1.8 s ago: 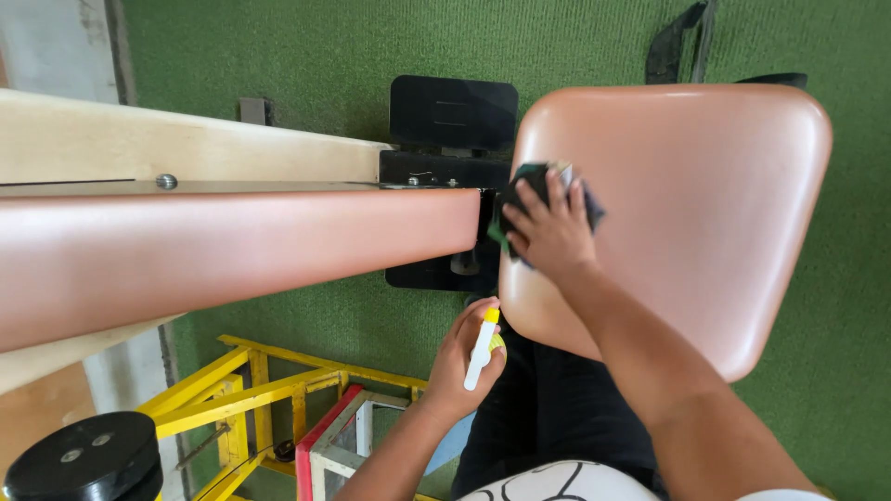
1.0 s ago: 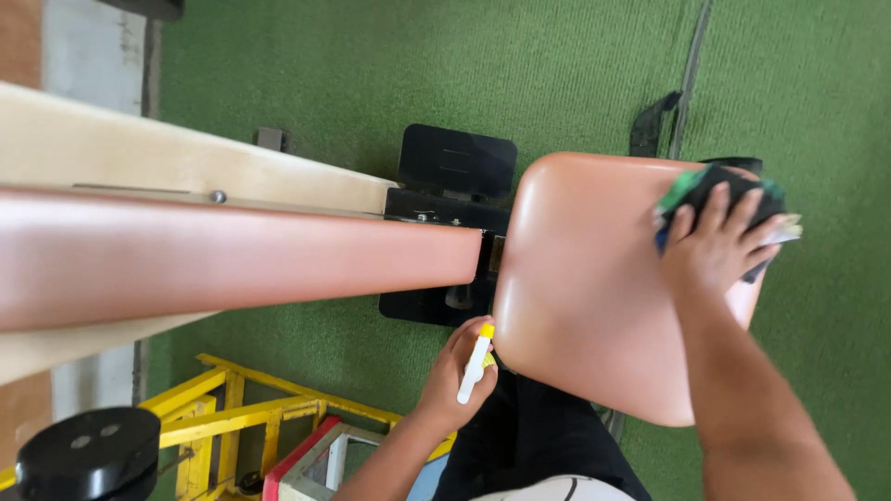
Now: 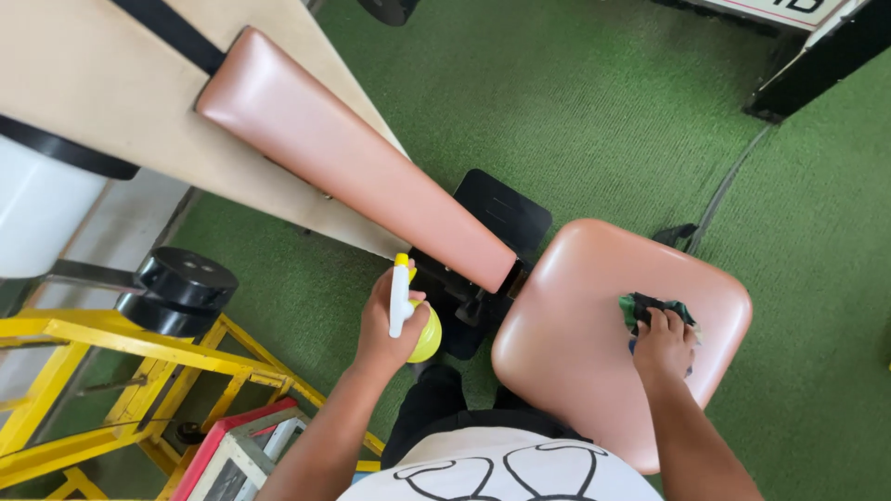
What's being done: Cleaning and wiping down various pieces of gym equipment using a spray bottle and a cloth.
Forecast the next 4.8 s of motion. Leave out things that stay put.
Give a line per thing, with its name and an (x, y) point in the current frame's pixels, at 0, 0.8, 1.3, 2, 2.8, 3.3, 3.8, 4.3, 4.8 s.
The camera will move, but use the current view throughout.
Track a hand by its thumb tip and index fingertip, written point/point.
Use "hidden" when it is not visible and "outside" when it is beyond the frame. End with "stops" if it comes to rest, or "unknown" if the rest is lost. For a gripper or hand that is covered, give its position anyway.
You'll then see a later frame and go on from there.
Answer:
yellow spray bottle with white trigger head: (414, 319) (297, 279) (207, 301) (100, 190) outside (9, 169) (35, 165) (58, 184) (104, 167)
dark multicolored patchwork cloth: (657, 319) (559, 293) (298, 86) (365, 149) outside outside outside outside outside
left hand: (422, 305)/(410, 264) (310, 263)/(289, 219) (222, 284)/(201, 239) (99, 155)/(60, 122) outside outside (28, 128)/outside (63, 149)/(19, 93) (113, 137)/(73, 78)
right hand: (642, 324)/(652, 308) (563, 281)/(562, 282) (266, 112)/(295, 66) (358, 176)/(359, 136) outside outside outside outside (158, 19)/outside

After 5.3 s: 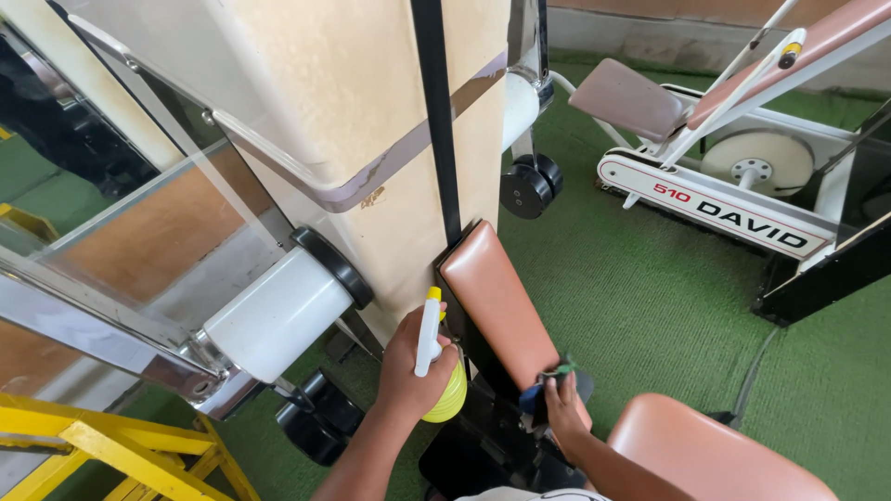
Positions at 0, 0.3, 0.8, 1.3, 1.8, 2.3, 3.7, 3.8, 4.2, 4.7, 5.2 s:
yellow spray bottle with white trigger head: (437, 366) (435, 371) (409, 366) (424, 380) (445, 380) (464, 379) (530, 408) (547, 423) (596, 472) (621, 488) outside
dark multicolored patchwork cloth: (548, 388) (518, 342) (475, 307) (471, 282) (522, 324) (511, 287) (569, 385) (615, 413) outside outside outside
left hand: (450, 348)/(442, 304) (446, 352)/(438, 309) (423, 347)/(407, 303) (435, 363)/(424, 318) (456, 365)/(448, 324) (476, 363)/(470, 322) (541, 404)/(559, 364) (559, 418)/(578, 379) (606, 476)/(628, 442) (628, 493)/(647, 460) outside/(687, 474)
right hand: (542, 377)/(566, 356) (522, 328)/(534, 314) (465, 346)/(439, 328) (460, 328)/(433, 304) (505, 350)/(519, 312) (515, 285)/(527, 259) (580, 399)/(582, 378) (613, 437)/(610, 403) outside outside outside

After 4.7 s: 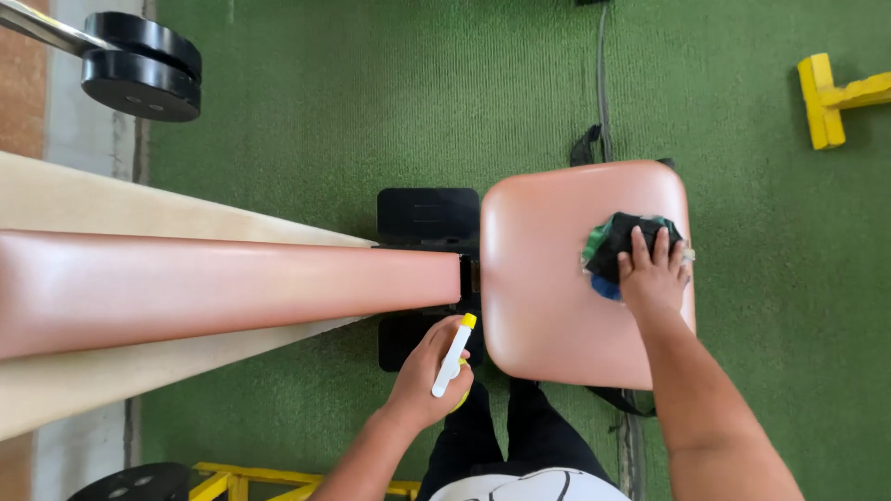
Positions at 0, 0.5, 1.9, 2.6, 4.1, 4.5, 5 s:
yellow spray bottle with white trigger head: (454, 367) (477, 371) outside outside outside outside outside
dark multicolored patchwork cloth: (633, 253) (582, 335) (670, 493) outside outside outside outside
left hand: (463, 366)/(467, 321) (487, 371)/(491, 323) outside outside outside outside outside
right hand: (621, 256)/(636, 229) (572, 363)/(558, 328) outside/(707, 460) outside outside outside outside

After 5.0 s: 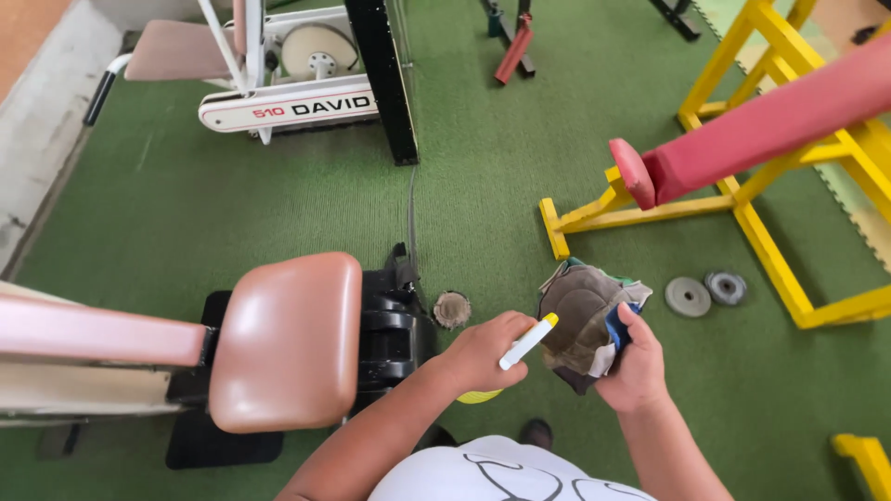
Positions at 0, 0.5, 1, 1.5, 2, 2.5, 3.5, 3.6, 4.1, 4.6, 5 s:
yellow spray bottle with white trigger head: (501, 363) (576, 325) (554, 244) (502, 143) (455, 87) (468, 29) outside outside outside outside outside
dark multicolored patchwork cloth: (588, 323) (648, 282) (619, 208) (555, 118) (501, 68) (493, 8) outside outside outside outside outside
left hand: (522, 367)/(535, 329) (597, 328)/(602, 288) (574, 240)/(574, 207) (520, 138)/(520, 112) (469, 79)/(470, 57) (482, 19)/(474, 3) outside outside outside outside outside
right hand: (622, 306)/(588, 294) (682, 262)/(643, 258) (650, 181)/(614, 184) (580, 91)/(551, 101) (520, 39)/(494, 54) outside outside outside outside outside outside

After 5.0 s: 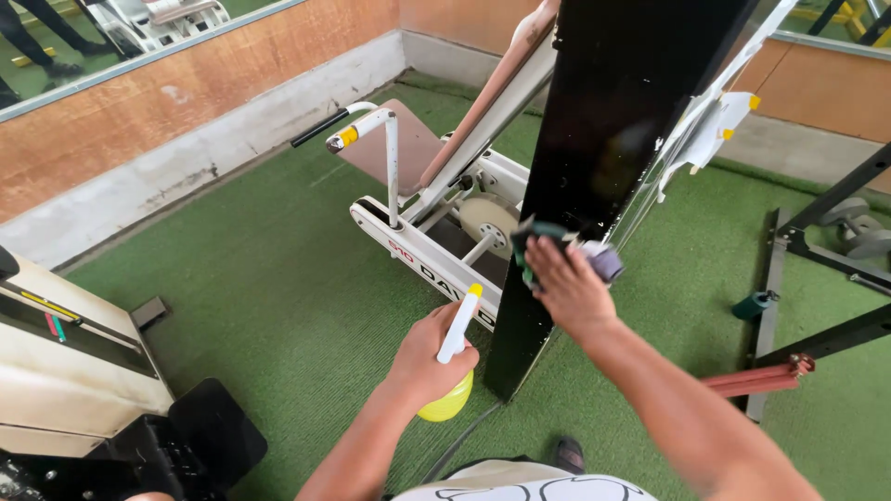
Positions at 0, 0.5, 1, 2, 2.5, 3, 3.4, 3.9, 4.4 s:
yellow spray bottle with white trigger head: (450, 367) (461, 360) (453, 357) (455, 347) (490, 337) (577, 341) (609, 336) (591, 361) (598, 357)
dark multicolored patchwork cloth: (561, 255) (594, 131) (550, 184) outside (628, 59) outside outside (522, 247) (532, 149)
left hand: (471, 349)/(470, 302) (482, 347)/(487, 297) (474, 343)/(481, 300) (476, 336)/(481, 287) (506, 324)/(511, 276) (590, 329)/(592, 265) (621, 320)/(610, 262) (603, 340)/(580, 281) (610, 337)/(584, 278)
right hand: (537, 297)/(528, 255) (563, 189)/(546, 148) (539, 225)/(516, 197) (509, 47)/outside (589, 125)/(570, 93) (709, 34)/outside outside (526, 285)/(506, 272) (514, 197)/(497, 182)

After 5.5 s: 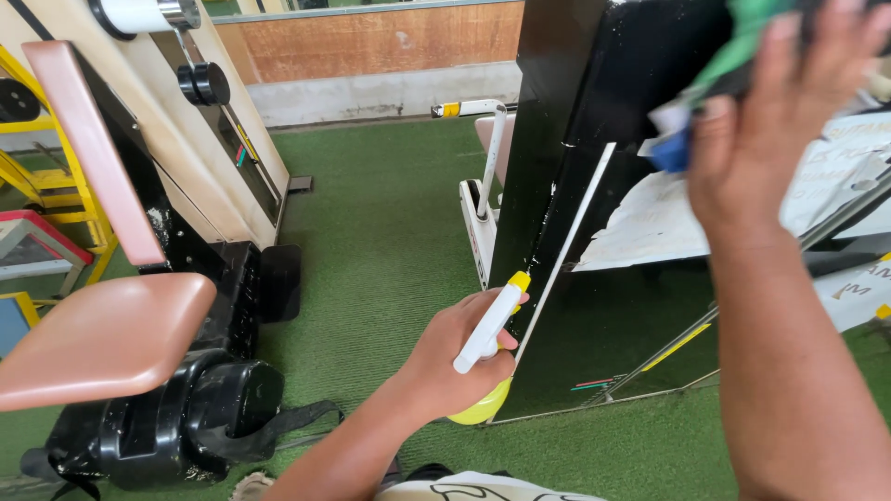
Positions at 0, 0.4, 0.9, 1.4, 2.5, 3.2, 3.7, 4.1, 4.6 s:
yellow spray bottle with white trigger head: (482, 365) (484, 375) (482, 385) (460, 345) (709, 192) (747, 246) (669, 308) (624, 357) (586, 383)
dark multicolored patchwork cloth: (752, 77) (864, 56) (733, 53) (865, 31) outside outside outside (637, 228) (605, 291)
left hand: (506, 359)/(522, 297) (508, 370)/(528, 308) (502, 379)/(532, 318) (477, 338)/(509, 279) (743, 174)/(766, 107) (755, 236)/(778, 162) (678, 296)/(676, 234) (631, 342)/(630, 279) (601, 366)/(592, 308)
right hand: (699, 115)/(743, 41) outside/(875, 29) (696, 58)/(702, 5) outside outside outside (812, 80)/outside (606, 258)/(593, 237) (603, 322)/(566, 307)

